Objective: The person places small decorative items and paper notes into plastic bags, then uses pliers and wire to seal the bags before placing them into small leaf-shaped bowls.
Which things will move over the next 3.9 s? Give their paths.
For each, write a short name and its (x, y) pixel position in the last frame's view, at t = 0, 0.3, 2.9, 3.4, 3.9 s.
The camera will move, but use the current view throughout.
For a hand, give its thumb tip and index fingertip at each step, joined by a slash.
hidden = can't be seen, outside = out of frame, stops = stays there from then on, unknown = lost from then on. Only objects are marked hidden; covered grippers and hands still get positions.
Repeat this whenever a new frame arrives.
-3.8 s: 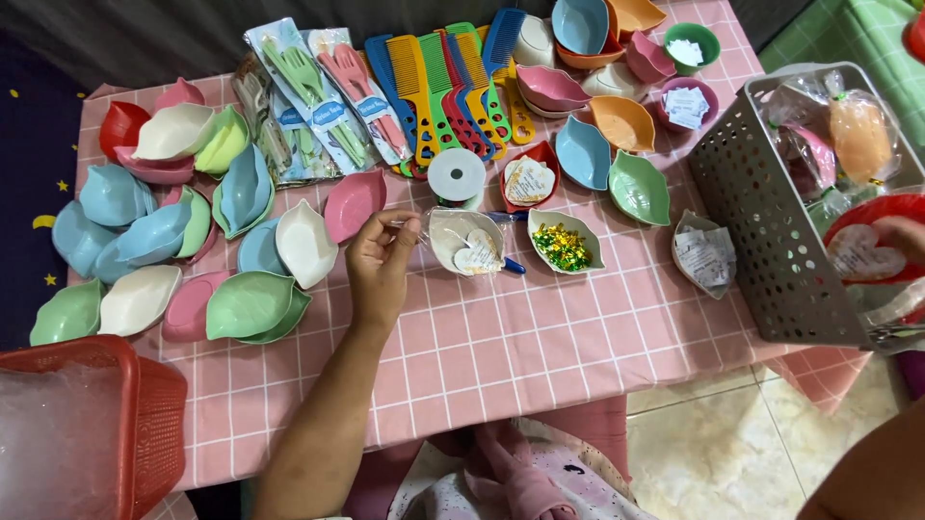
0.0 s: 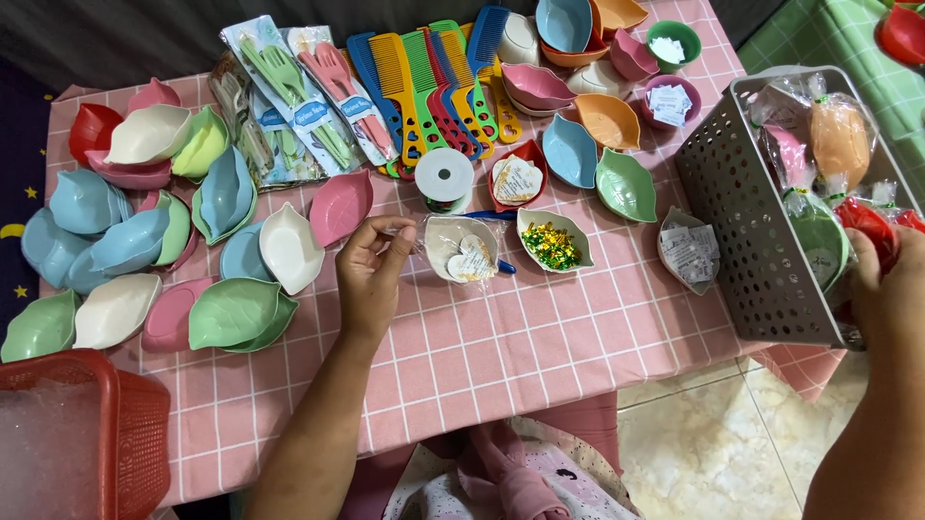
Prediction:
left hand: (411, 233)/(411, 224) (415, 238)/(418, 229) (416, 235)/(424, 215) (325, 361)/(319, 327) (80, 466)/(22, 460)

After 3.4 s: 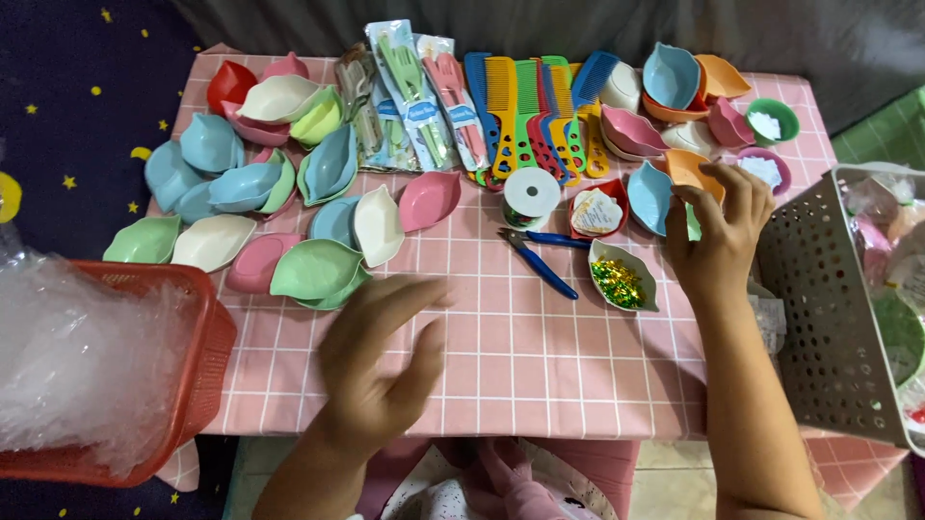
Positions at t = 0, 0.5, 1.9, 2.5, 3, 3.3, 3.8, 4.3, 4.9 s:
blue leaf-shaped bowl: (331, 160) (331, 160) (331, 160) (330, 152) (330, 144) (454, 182) (600, 328) (616, 229) (576, 259)
clear plastic bag: hidden hidden outside (404, 238) (388, 227) (434, 263) (558, 358) (528, 326) (531, 325)
left hand: (436, 323)/(439, 291) (170, 369)/(133, 349) outside (357, 165)/(364, 162) (336, 175)/(349, 174) (462, 219)/(467, 236) (595, 351)/(593, 354) (540, 276)/(547, 273) (550, 292)/(555, 287)
right hand: (682, 197)/(680, 194) (687, 206)/(684, 199) (657, 221)/(659, 214) (656, 218)/(655, 215) (650, 220)/(650, 215) (636, 223)/(625, 226) (582, 312)/(557, 289) (642, 235)/(651, 188) (609, 253)/(596, 206)

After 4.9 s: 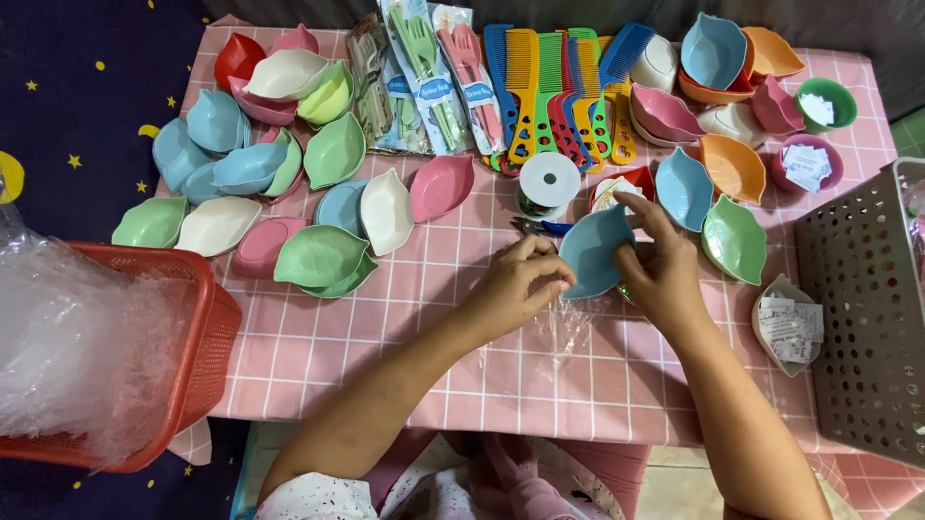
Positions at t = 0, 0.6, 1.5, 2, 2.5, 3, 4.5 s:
blue leaf-shaped bowl: (594, 253) (566, 293) (549, 283) (551, 287) (545, 277) stops
clear plastic bag: (542, 321) (515, 352) (508, 330) (507, 334) (504, 327) (498, 324) (506, 320)
heart-shaped paper note: hidden hidden (616, 199) (617, 201) (618, 202) (617, 198) (537, 270)
left hand: (564, 287)/(569, 282) (561, 292)/(568, 282) (540, 276)/(540, 288) (541, 277)/(541, 289) (536, 270)/(534, 282) (527, 264)/(535, 274) (530, 263)/(542, 263)
right hand: (631, 247)/(619, 196) (590, 247)/(584, 248) (625, 216)/(624, 214) (609, 214)/(631, 184) (630, 199)/(644, 194) (639, 180)/(641, 182) (576, 241)/(570, 225)

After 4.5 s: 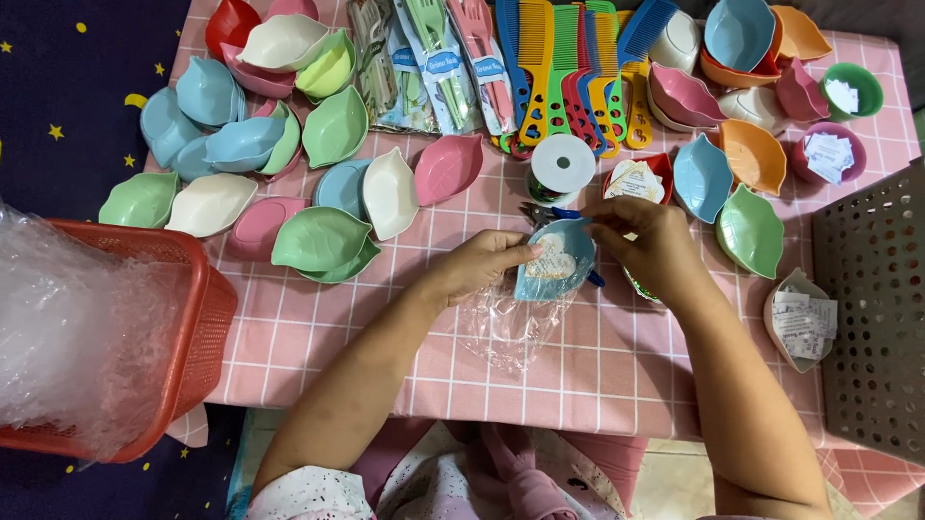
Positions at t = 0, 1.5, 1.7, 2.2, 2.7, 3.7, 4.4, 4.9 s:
blue leaf-shaped bowl: (555, 261) (517, 304) (519, 305) (517, 303) (522, 291) (524, 308) (526, 321) (519, 316)
clear plastic bag: (515, 309) (514, 309) (517, 309) (517, 306) (522, 294) (530, 303) stops
heart-shaped paper note: (549, 259) (514, 303) (517, 302) (515, 301) (521, 288) (521, 308) (521, 324) (511, 321)
left hand: (542, 251)/(553, 251) (541, 257)/(553, 256) (545, 273)/(555, 263) (541, 270)/(550, 264) (540, 254)/(548, 252) (559, 263)/(555, 264) (563, 292)/(572, 284) (553, 260)/(569, 264)
right hand: (592, 229)/(586, 213) (558, 270)/(551, 259) (563, 271)/(555, 263) (641, 223)/(643, 215) (634, 237)/(638, 246) (559, 261)/(556, 246) (562, 260)/(556, 256) (565, 248)/(558, 257)

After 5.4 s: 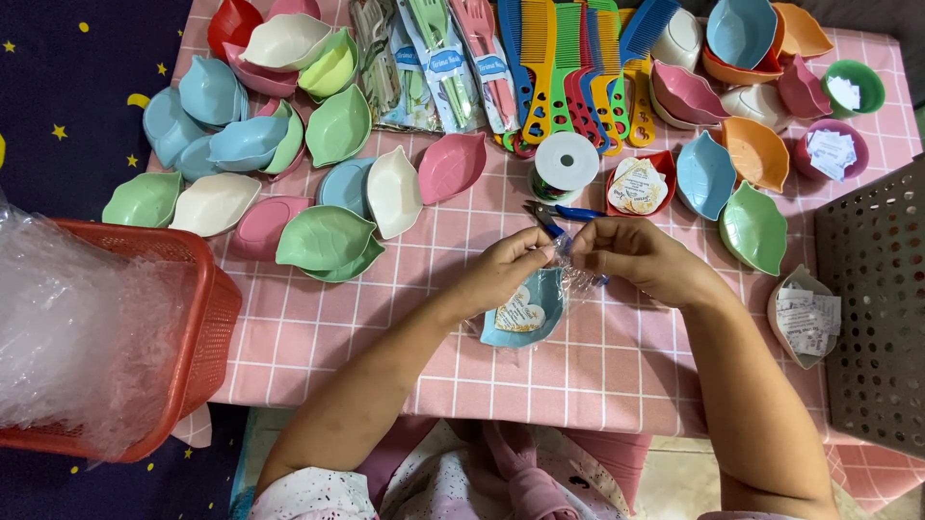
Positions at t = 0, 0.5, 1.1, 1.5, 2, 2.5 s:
left hand: (550, 253)/(557, 260) (557, 256)/(568, 272) (560, 260)/(564, 271) (551, 250)/(557, 264) (558, 254)/(554, 277) (568, 273)/(555, 284)
right hand: (577, 264)/(570, 250) (577, 268)/(573, 256) (578, 252)/(571, 221) (577, 260)/(575, 260) (567, 255)/(564, 245) (573, 254)/(561, 229)

